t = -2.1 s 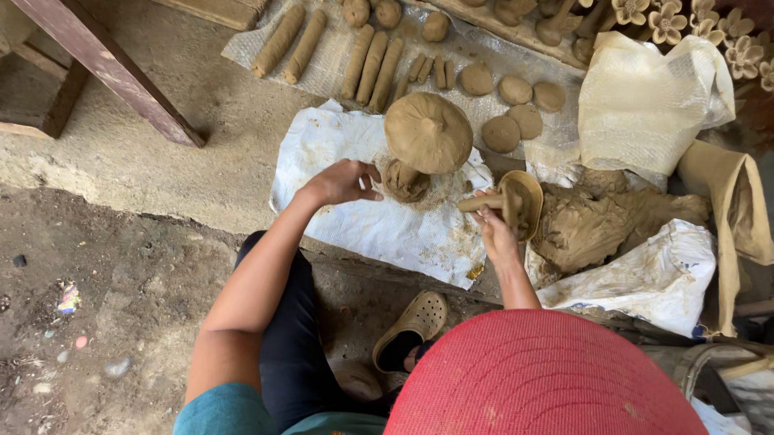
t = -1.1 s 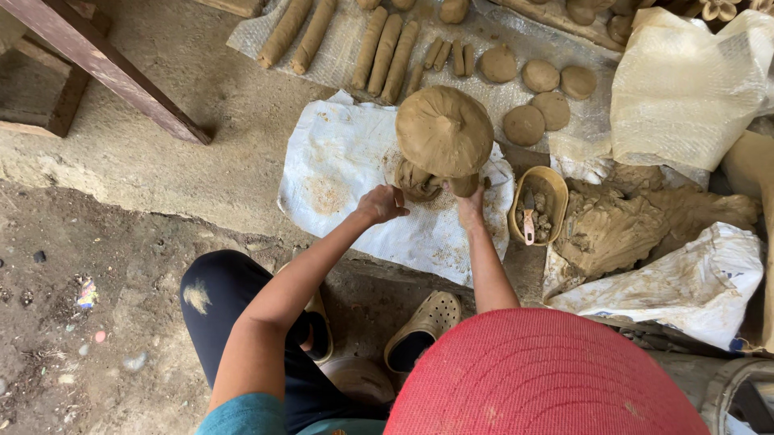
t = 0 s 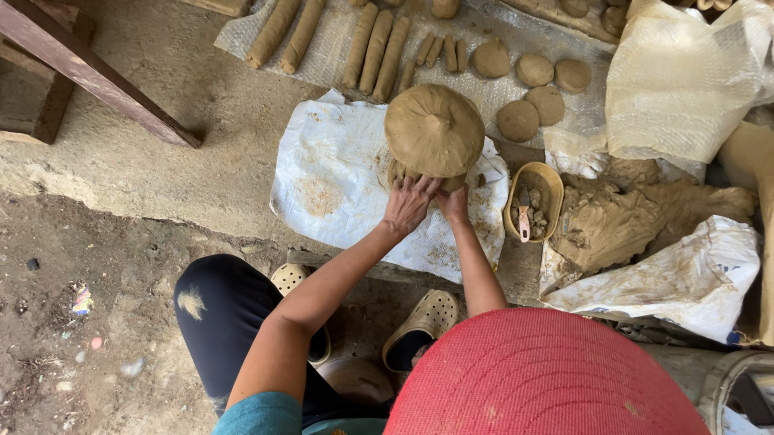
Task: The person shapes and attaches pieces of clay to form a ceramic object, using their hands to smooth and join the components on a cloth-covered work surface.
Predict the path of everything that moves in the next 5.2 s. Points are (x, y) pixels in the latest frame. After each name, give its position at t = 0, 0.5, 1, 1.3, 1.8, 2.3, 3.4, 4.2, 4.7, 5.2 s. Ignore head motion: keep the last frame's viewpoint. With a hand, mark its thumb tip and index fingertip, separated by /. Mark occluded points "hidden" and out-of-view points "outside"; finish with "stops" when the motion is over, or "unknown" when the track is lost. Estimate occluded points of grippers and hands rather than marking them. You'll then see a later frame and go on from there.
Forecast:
left hand: (421, 195)/(439, 172) (424, 177)/(414, 150) (422, 170)/(427, 154) (426, 178)/(423, 154) (431, 171)/(425, 157) stops
right hand: (430, 184)/(438, 170) (425, 187)/(437, 172) (426, 183)/(435, 172) (425, 184)/(443, 167) (422, 184)/(438, 171) (422, 189)/(443, 172) (418, 201)/(430, 190) (417, 188)/(440, 175) (415, 188)/(428, 172) (413, 185)/(432, 168)

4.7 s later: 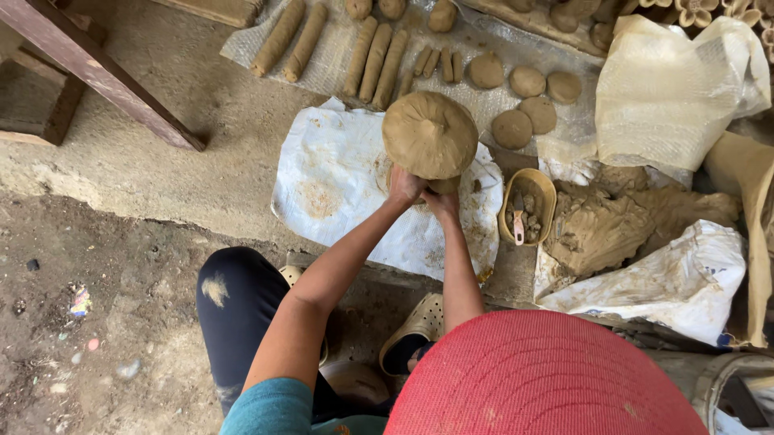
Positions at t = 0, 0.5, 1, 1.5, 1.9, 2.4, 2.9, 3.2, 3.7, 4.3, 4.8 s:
left hand: (430, 168)/(424, 152) (430, 170)/(423, 152) (430, 168)/(423, 149) (431, 164)/(426, 147) (427, 166)/(423, 144) (425, 171)/(424, 143) (422, 166)/(419, 141) (404, 178)/(371, 152) (402, 261)/(402, 249) (396, 279)/(398, 272) (391, 283)/(393, 276)
right hand: (415, 186)/(428, 170) (414, 183)/(432, 167) (416, 184)/(432, 164) (419, 176)/(431, 163) (467, 192)/(470, 184) (438, 179)/(448, 168) (459, 171)/(472, 151) (561, 171)/(562, 168) (655, 176)/(659, 174) (652, 166)/(667, 174) (659, 162)/(667, 173)

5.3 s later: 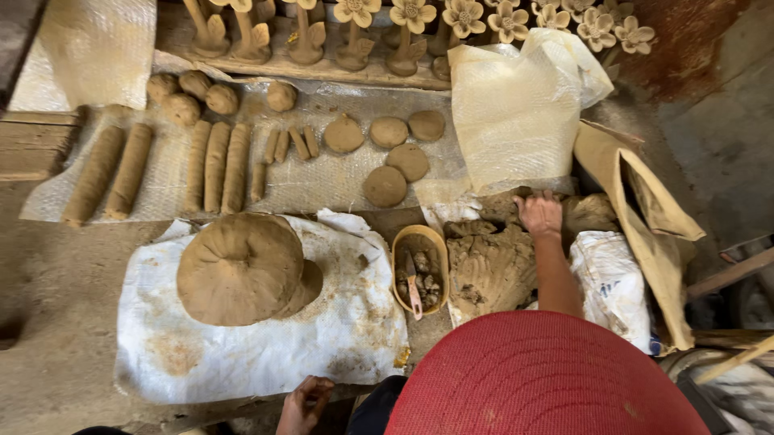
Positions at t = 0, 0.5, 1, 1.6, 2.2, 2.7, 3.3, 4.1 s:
hand-rolled clay coil: hidden hidden (487, 254) outside outside outside outside (277, 432)
left hand: (326, 393)/(329, 382) (301, 402)/(302, 393) (312, 404)/(318, 392) outside/(266, 394) (243, 432)/(260, 387) outside/(228, 418) outside/(289, 401) outside/(284, 417)
right hand: (514, 195)/(533, 202) (520, 200)/(541, 216) (488, 250)/(475, 256) outside outside (360, 381)/(357, 367) (346, 364)/(338, 360) (306, 431)/(299, 409)

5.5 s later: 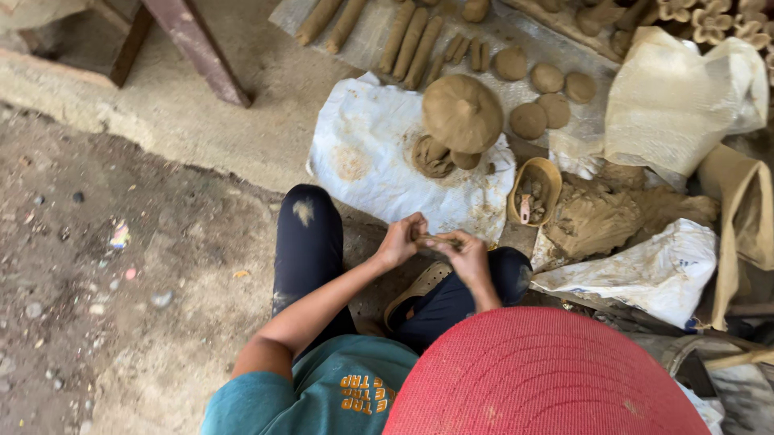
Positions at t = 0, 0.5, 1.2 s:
hand-rolled clay coil: (435, 240) (503, 202) hidden
left hand: (432, 242)/(424, 233) (430, 187)/(423, 144) (439, 177)/(460, 150)
right hand: (437, 244)/(439, 240) (503, 206)/(505, 193) (472, 163)/(497, 143)

